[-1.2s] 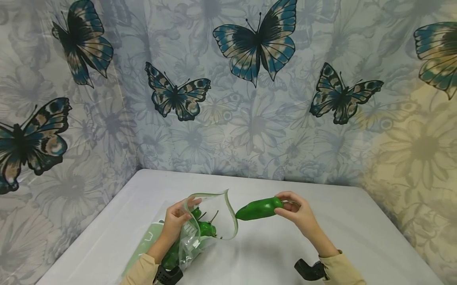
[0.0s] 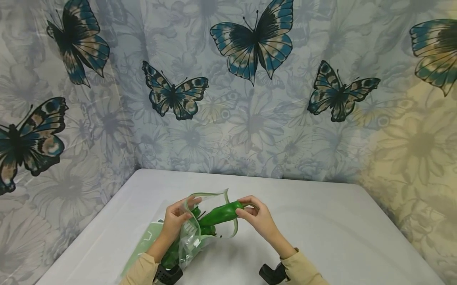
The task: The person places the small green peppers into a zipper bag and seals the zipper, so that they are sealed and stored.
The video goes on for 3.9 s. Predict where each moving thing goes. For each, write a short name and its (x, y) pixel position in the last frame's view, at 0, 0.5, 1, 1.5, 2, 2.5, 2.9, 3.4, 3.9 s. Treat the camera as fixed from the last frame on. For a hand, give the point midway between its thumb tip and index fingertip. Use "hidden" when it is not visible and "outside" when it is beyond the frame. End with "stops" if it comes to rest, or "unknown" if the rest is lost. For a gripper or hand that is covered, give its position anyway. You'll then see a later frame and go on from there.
green pepper: (221, 215) (212, 220) (208, 224) (206, 226) (205, 226) (203, 224) (199, 226) hidden hidden
left hand: (199, 209) (200, 208) (200, 207) (201, 207) (200, 206) (199, 204) (200, 205) (202, 205) (210, 208)
right hand: (243, 208) (227, 215) (219, 220) (216, 225) (216, 223) (213, 218) (212, 214) (207, 216) (222, 222)

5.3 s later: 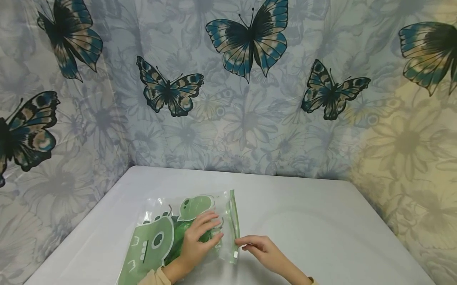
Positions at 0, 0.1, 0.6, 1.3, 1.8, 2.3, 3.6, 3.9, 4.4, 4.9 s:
clear zipper bag with green monster print: (181, 236) (182, 236) (185, 239) (189, 239) stops
left hand: (229, 229) (234, 235) (245, 255) (251, 265) (251, 267) (248, 271) stops
right hand: (245, 246) (248, 247) (255, 258) (254, 267) (251, 269) (252, 269) (253, 276) (252, 272) (253, 263) (252, 260)

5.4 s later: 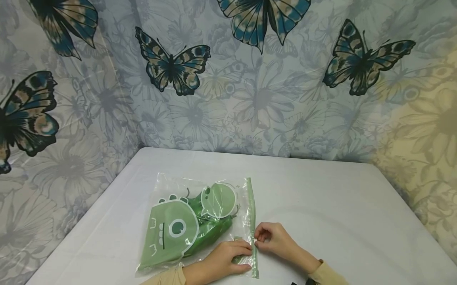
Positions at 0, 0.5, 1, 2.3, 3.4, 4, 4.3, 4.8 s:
right hand: (262, 242) (262, 236) (261, 230) (260, 219) (260, 209) (261, 200) (261, 197) (261, 191)

